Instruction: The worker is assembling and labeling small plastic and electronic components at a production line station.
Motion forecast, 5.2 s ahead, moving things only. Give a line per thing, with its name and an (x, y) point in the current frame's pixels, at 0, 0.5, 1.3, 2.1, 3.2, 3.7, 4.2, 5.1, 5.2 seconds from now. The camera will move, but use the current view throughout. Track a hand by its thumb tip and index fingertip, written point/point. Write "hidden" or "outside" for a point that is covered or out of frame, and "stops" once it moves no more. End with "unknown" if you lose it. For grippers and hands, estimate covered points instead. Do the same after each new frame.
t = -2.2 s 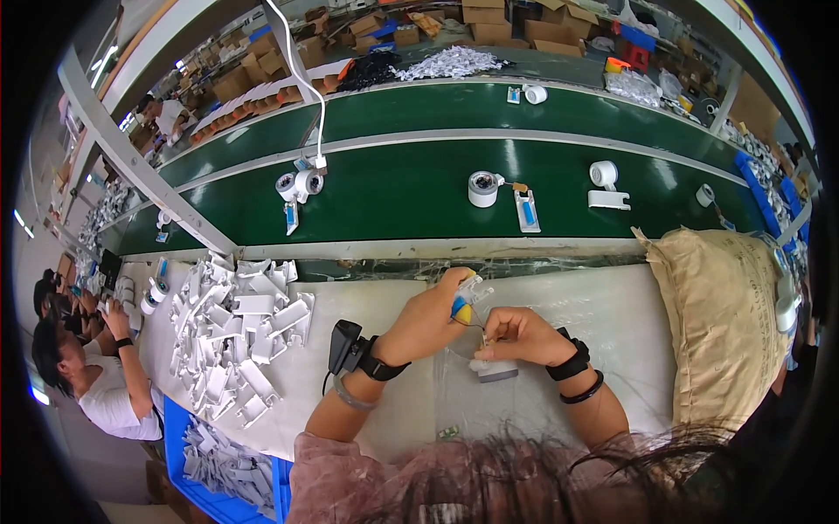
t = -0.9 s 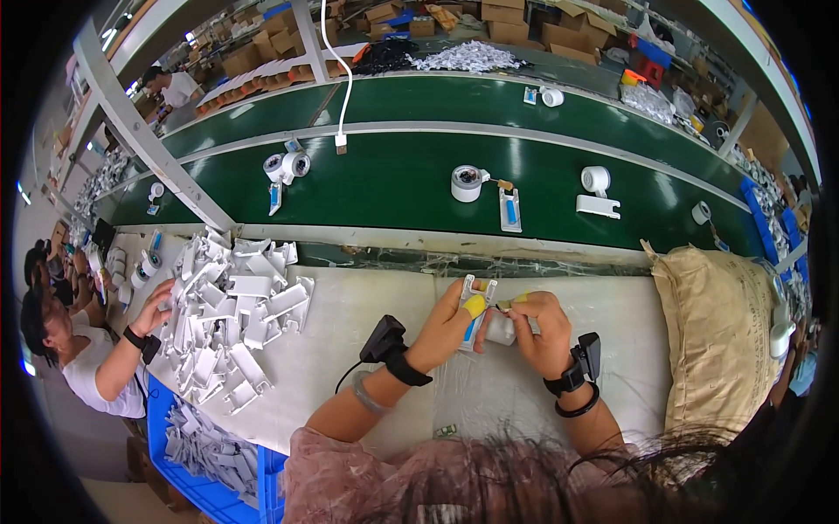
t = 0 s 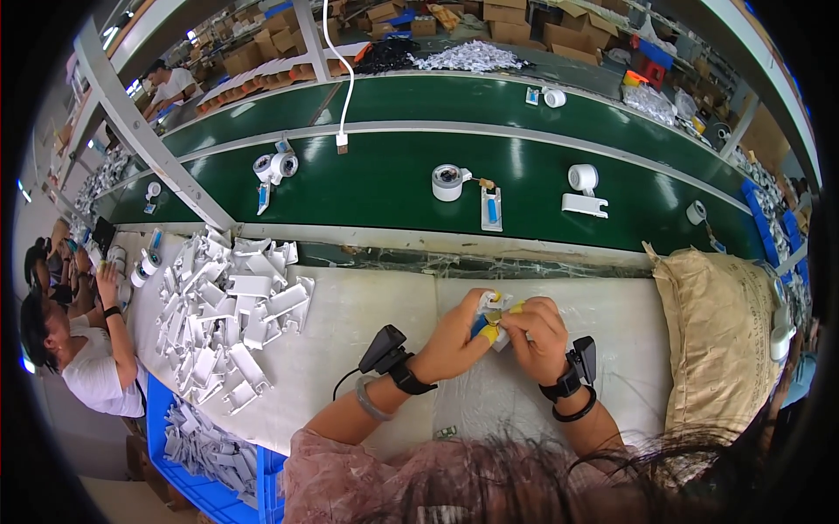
white round head wired to a blue-battery housing: (492, 318) (492, 319) (493, 319) (495, 320) (591, 221) stops
white round head wired to a blue-battery housing: (467, 189) (467, 189) (467, 189) (467, 189) (467, 189) (395, 188) (448, 209) (591, 352) (585, 355)
left hand: (490, 328)/(495, 297) (488, 327)/(494, 300) (488, 330)/(496, 303) (493, 323)/(498, 303) (450, 277)/(455, 257) (407, 204)/(382, 197) (414, 212)/(418, 207) (455, 338)/(451, 322) (458, 338)/(454, 320)
right hand: (508, 323)/(508, 319) (508, 324)/(506, 319) (507, 324)/(506, 321) (505, 322)/(506, 320) (560, 273)/(571, 253) (529, 289)/(529, 281) (524, 289)/(526, 280) (496, 351)/(494, 343) (497, 357)/(495, 348)

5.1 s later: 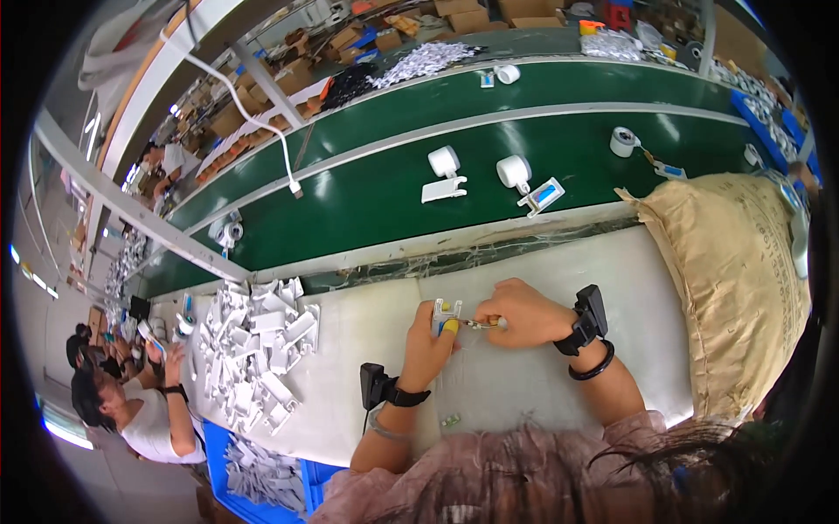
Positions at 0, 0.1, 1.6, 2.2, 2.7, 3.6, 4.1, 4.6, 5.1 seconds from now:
white round head wired to a blue-battery housing: (459, 320) (449, 323) (366, 329) (362, 333) stops
left hand: (450, 327)/(443, 313) (451, 326)/(444, 310) (458, 333)/(455, 305) (458, 338)/(457, 312) (456, 331)/(456, 307) (459, 331)/(457, 313) (459, 329)/(462, 312) (458, 329)/(461, 313) (454, 335)/(454, 315)
right hand: (489, 330)/(486, 323) (489, 336)/(487, 328) (473, 325)/(462, 322) (472, 328)/(465, 323) stops

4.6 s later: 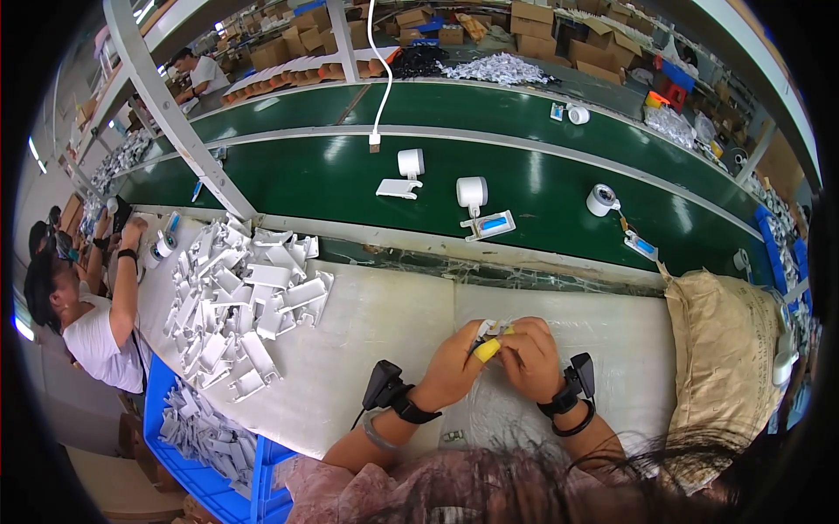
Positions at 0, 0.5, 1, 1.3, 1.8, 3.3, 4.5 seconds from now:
left hand: (491, 344)/(495, 329) (483, 349)/(490, 329) (487, 347)/(492, 331) (488, 347)/(497, 329) (488, 344)/(497, 329) (501, 363)/(491, 316) (500, 362)/(495, 322)

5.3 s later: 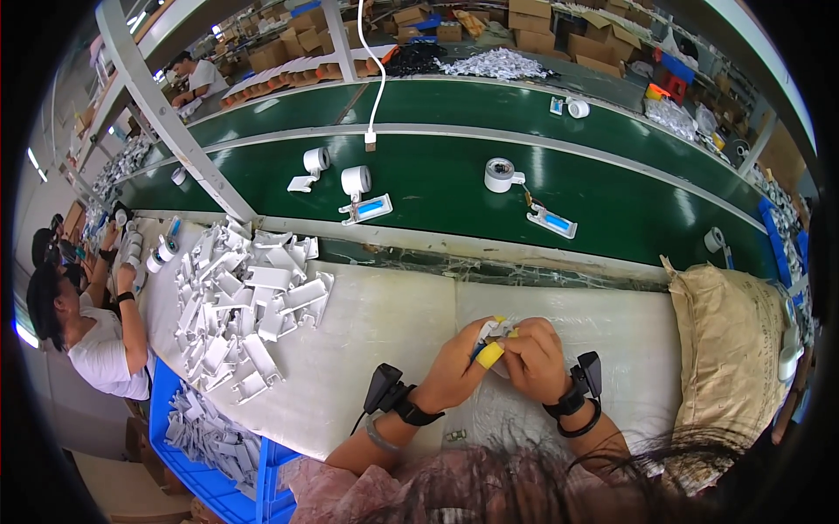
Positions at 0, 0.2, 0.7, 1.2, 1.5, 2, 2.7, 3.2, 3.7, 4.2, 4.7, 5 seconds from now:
white round head wired to a blue-battery housing: (493, 338) (493, 339) (495, 342) (486, 336) (484, 341) (418, 280) (364, 187) stops
white round head wired to a blue-battery housing: (519, 189) (519, 189) (519, 189) (519, 189) (519, 189) (519, 189) (508, 186) (627, 278) (631, 438) (626, 399) (590, 416) (561, 404)
left hand: (493, 349)/(497, 319) (494, 350)/(497, 320) (490, 348)/(499, 327) (478, 334)/(483, 330) (478, 335)/(486, 330) (422, 247)/(434, 264) (469, 191)/(460, 186) (498, 218)/(502, 217) (469, 330)/(478, 326) (486, 311)/(492, 306) (535, 349)/(544, 340) (557, 377)/(565, 360)
right hand: (505, 348)/(503, 344) (505, 349)/(504, 344) (504, 349)/(507, 344) (498, 340)/(500, 328) (532, 297)/(520, 303) (522, 291)/(516, 297) (511, 293)/(510, 302) (521, 284)/(525, 273) (485, 338)/(482, 314) (511, 314)/(516, 305) (571, 338)/(574, 330) (569, 359)/(573, 348)

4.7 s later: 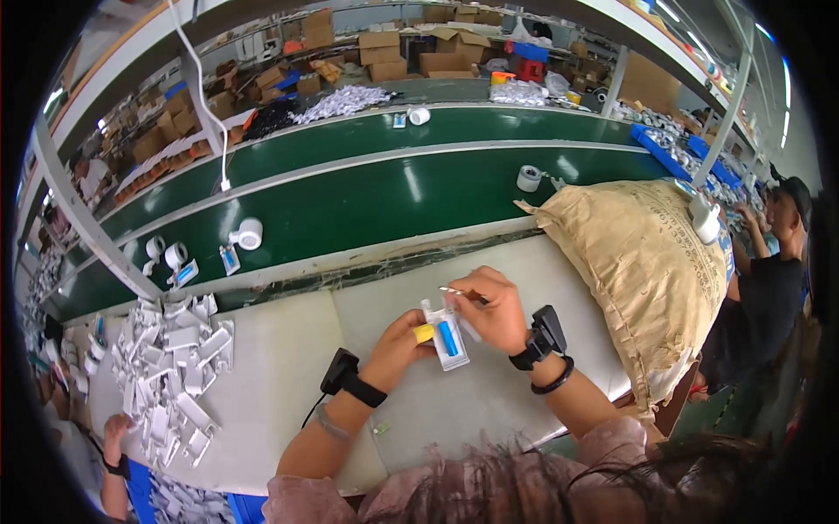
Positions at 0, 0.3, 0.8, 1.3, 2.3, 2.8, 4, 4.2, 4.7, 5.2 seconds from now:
left hand: (425, 323)/(433, 313) (454, 339)/(460, 323) (433, 331)/(438, 316) (438, 343)/(442, 320) (448, 357)/(456, 333) (447, 354)/(456, 333) (456, 353)/(454, 333) (458, 351)/(458, 331) stops
right hand: (451, 298)/(449, 289) (461, 319)/(460, 308) (468, 331)/(467, 321) (463, 345)/(463, 340) (465, 348)/(463, 344) stops

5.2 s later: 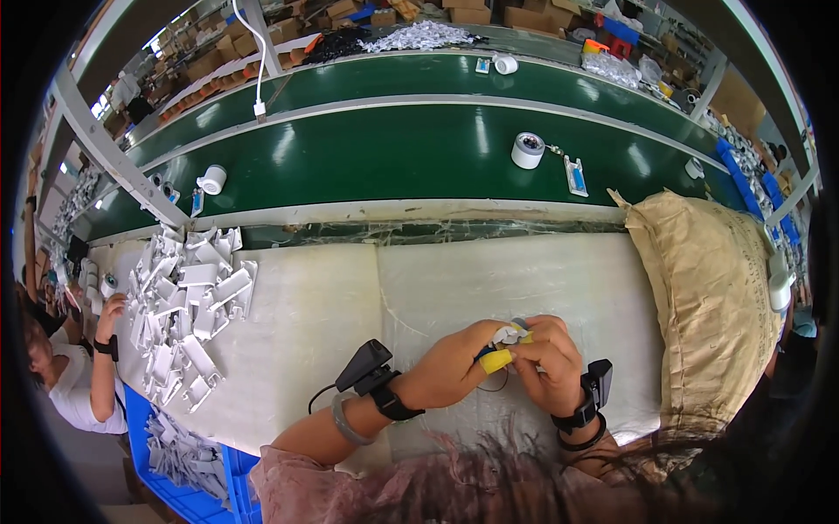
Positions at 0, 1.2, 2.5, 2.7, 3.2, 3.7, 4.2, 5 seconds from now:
white round head wired to a blue-battery housing: (505, 341) (515, 332) (462, 301) (414, 250) (337, 141) stops
white round head wired to a blue-battery housing: (548, 159) (548, 159) (548, 159) (548, 159) (548, 159) (512, 154) (563, 164) (576, 376)
left hand: (504, 357)/(513, 330) (493, 348)/(499, 333) (417, 269)/(436, 274) (361, 228)/(389, 236) (449, 213)/(454, 208) (503, 178)/(474, 160) (497, 182)/(487, 183) (451, 352)/(459, 322)
right hand: (512, 355)/(514, 351) (504, 352)/(506, 350) (508, 346)/(512, 330) (504, 349)/(507, 334) (488, 362)/(491, 352) (489, 356)/(490, 346) (492, 354)/(495, 341) (500, 353)/(503, 350)

